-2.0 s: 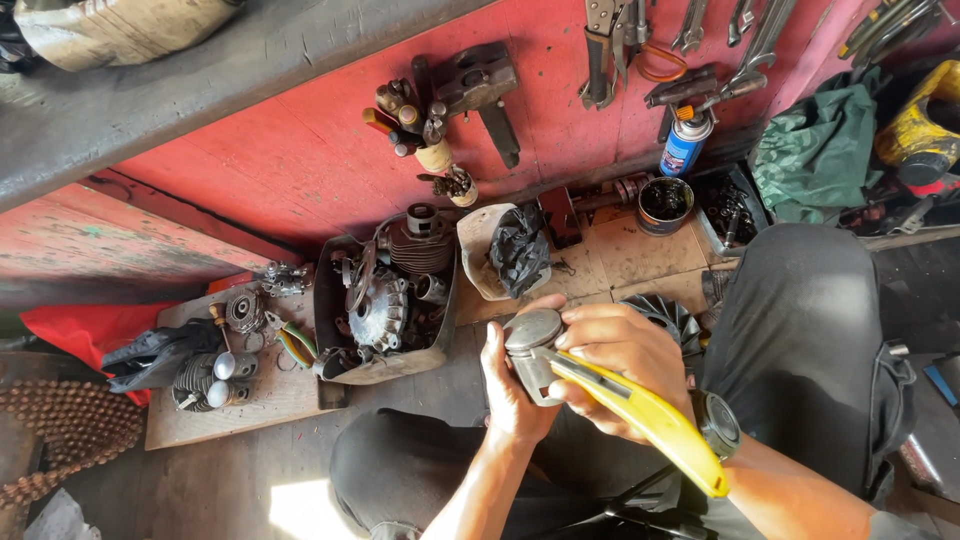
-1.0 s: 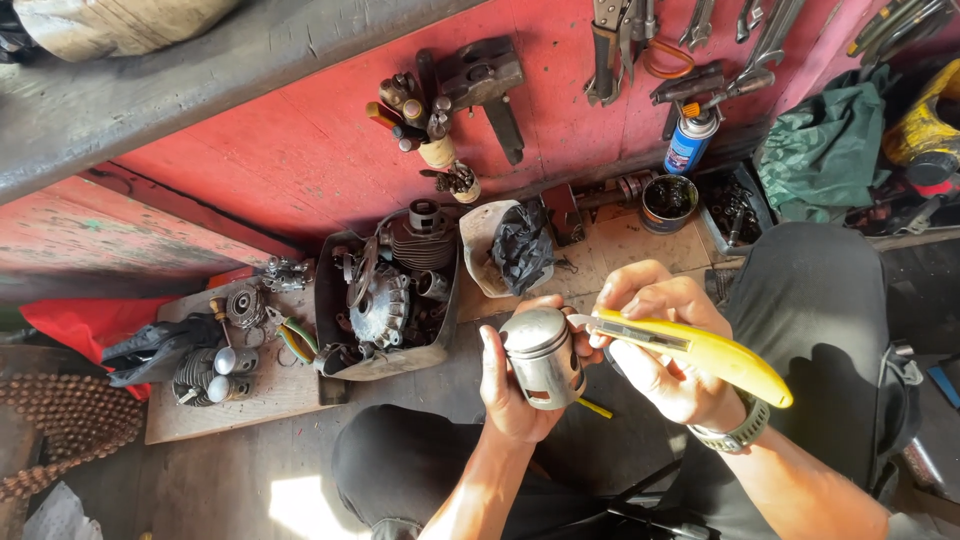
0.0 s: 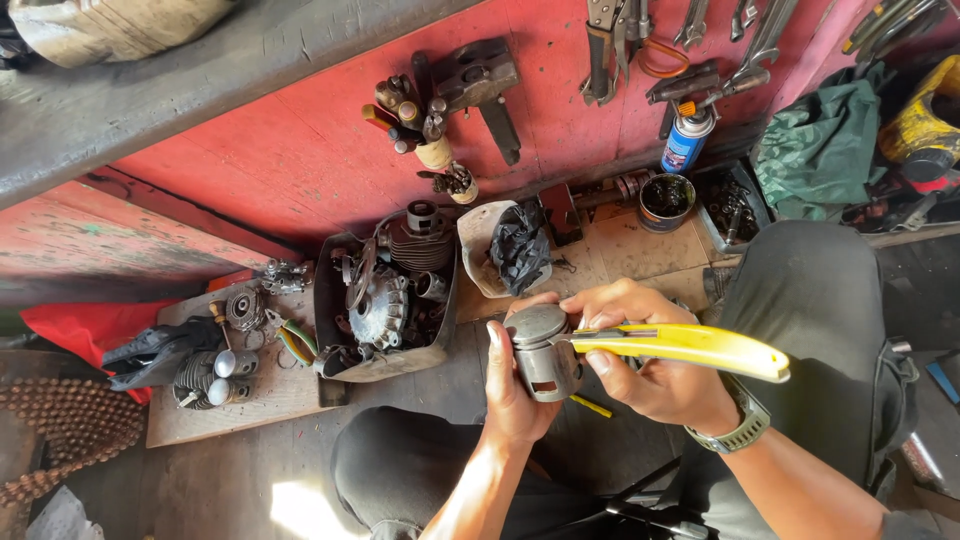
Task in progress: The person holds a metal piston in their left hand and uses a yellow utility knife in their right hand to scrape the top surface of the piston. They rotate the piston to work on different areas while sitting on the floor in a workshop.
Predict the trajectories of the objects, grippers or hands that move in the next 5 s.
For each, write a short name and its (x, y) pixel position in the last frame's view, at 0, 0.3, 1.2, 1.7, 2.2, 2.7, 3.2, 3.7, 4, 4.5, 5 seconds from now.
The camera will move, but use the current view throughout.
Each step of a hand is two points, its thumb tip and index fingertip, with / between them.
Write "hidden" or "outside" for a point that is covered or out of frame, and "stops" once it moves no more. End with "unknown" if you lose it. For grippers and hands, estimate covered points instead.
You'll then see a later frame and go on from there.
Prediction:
yellow utility knife: (678, 345) (677, 349) (685, 343) (659, 360) (682, 352) (656, 360) (656, 370) (675, 364) (672, 373) (669, 378) (665, 386)
right hand: (589, 357)/(600, 324) (589, 360)/(602, 332) (592, 349)/(604, 328) (573, 360)/(586, 335) (588, 348)/(601, 329) (568, 358)/(580, 330) (566, 360)/(582, 334) (586, 359)/(597, 332) (576, 360)/(595, 333) stops

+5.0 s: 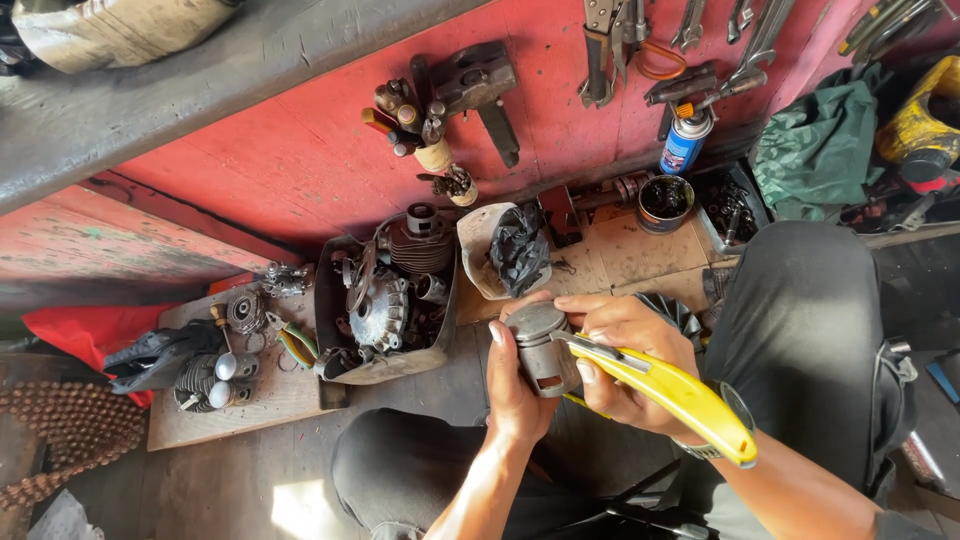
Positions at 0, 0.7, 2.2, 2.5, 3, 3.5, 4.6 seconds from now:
yellow utility knife: (663, 387) (657, 386) (662, 348) (662, 325) (649, 301) (670, 308) (682, 322)
right hand: (572, 366)/(594, 340) (564, 365)/(584, 341) (591, 345)/(598, 322) (589, 341)/(587, 313) (572, 333)/(565, 308) (585, 337)/(591, 310) (586, 345)/(600, 315)

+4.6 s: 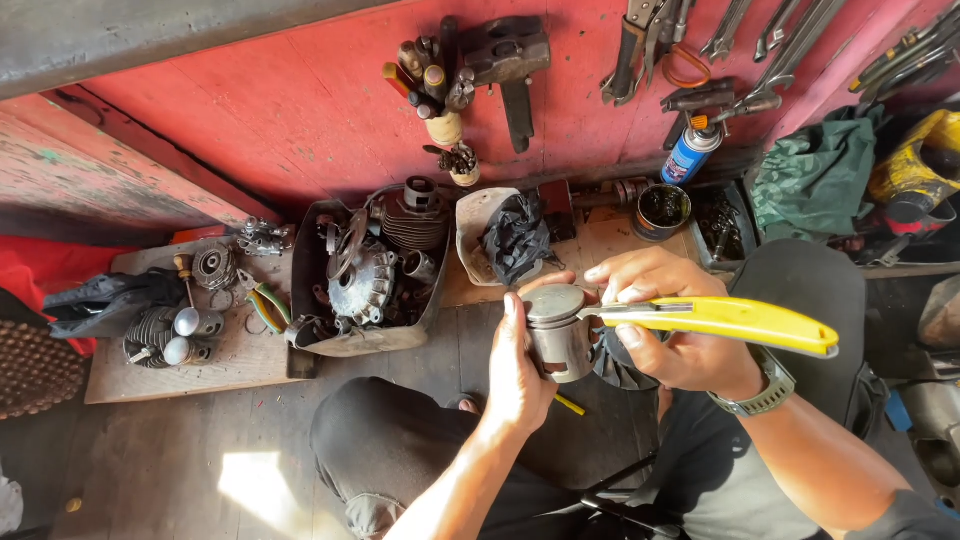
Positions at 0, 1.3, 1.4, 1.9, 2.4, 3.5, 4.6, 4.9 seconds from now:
yellow utility knife: (714, 318) (690, 378) (693, 380) (698, 378) (695, 374) (718, 362) (700, 367) (697, 365)
right hand: (611, 332)/(629, 302) (583, 350)/(615, 311) (583, 358)/(614, 321) (589, 357)/(620, 320) (588, 357)/(614, 322) (613, 352)/(635, 329) (605, 347)/(614, 323) (604, 349)/(613, 326)

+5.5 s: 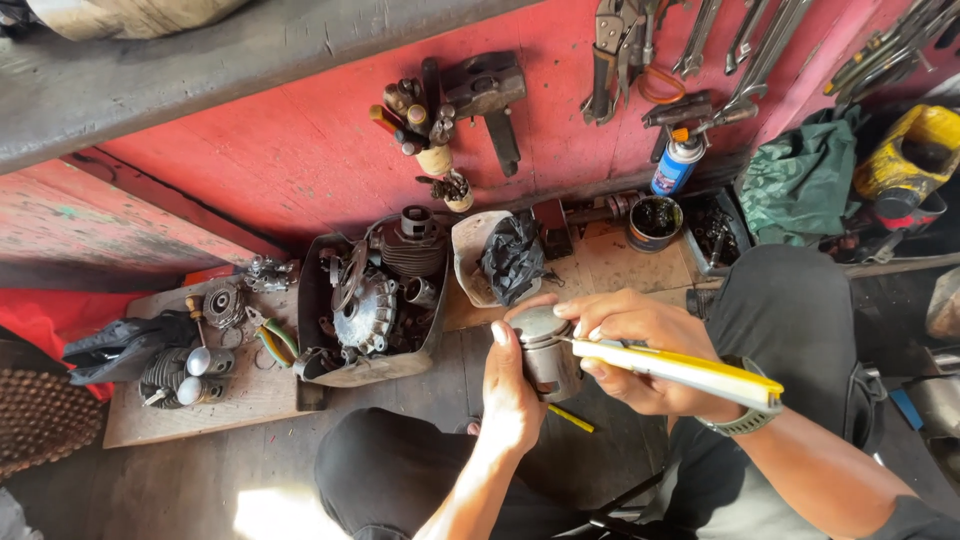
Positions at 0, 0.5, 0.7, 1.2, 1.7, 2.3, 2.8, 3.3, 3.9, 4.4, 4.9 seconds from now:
yellow utility knife: (675, 368) (673, 379) (670, 390) (672, 384) (669, 388) stops
right hand: (590, 364)/(597, 344) (595, 378)/(593, 345) (588, 371)/(586, 348) (597, 380)/(586, 351) (584, 385)/(575, 359) stops

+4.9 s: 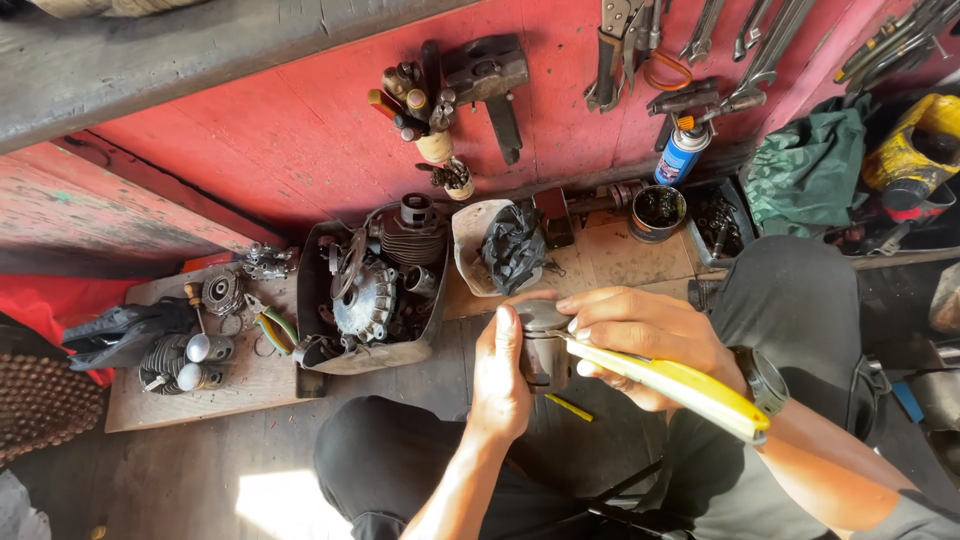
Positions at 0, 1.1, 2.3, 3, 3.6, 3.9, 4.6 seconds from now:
metal piston: (543, 347) (539, 344) (547, 341) (559, 338) (535, 325) (554, 355) (562, 358)
yellow utility knife: (667, 382) (663, 383) (674, 382) (678, 348) (623, 289) (673, 345) (700, 417)
left hand: (501, 307)/(551, 287) (495, 308)/(547, 288) (506, 317)/(549, 296) (521, 296)/(569, 297) (498, 282)/(549, 290) (515, 311)/(565, 315) (529, 330)/(565, 300)
right hand: (586, 371)/(578, 348) (579, 372)/(575, 347) (578, 371)/(576, 342) (606, 346)/(598, 320) (567, 300)/(557, 275) (604, 350)/(588, 326) (606, 387)/(608, 358)

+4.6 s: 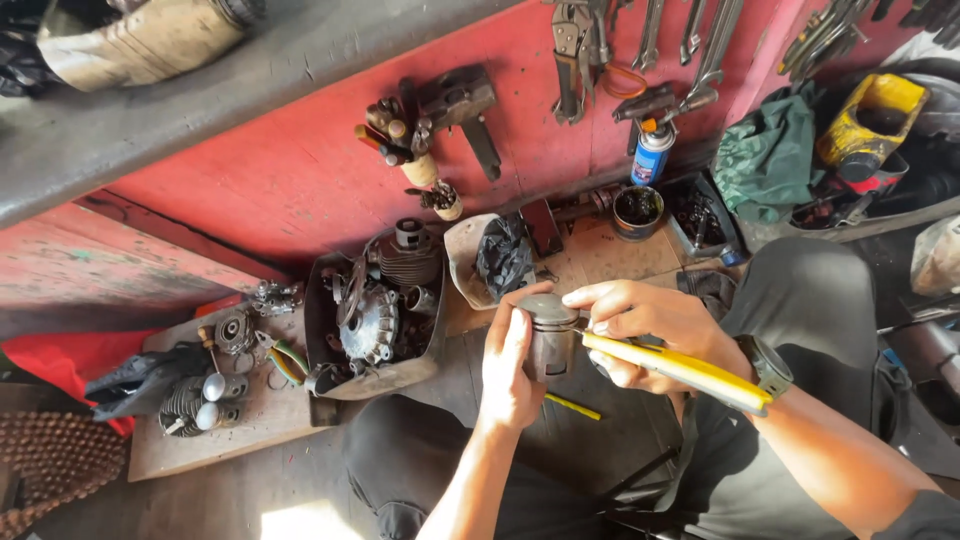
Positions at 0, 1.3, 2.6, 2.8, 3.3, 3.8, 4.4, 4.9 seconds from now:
metal piston: (549, 336) (560, 320) (556, 320) (555, 321) (555, 322) (557, 321) (562, 312) (576, 315)
yellow utility knife: (675, 368) (669, 351) (663, 352) (663, 353) (664, 346) (663, 351) (691, 327) (741, 349)
left hand: (515, 312)/(546, 284) (527, 293)/(559, 274) (518, 290)/(546, 270) (516, 291)/(544, 270) (524, 301)/(543, 279) (525, 300)/(542, 281) (569, 322)/(546, 267) (592, 329)/(555, 255)
right hand: (588, 353)/(587, 326) (602, 343)/(600, 322) (584, 333)/(588, 319) (585, 335)/(585, 318) (594, 339)/(593, 321) (595, 339)/(594, 316) (611, 320)/(604, 308) (629, 335)/(628, 309)

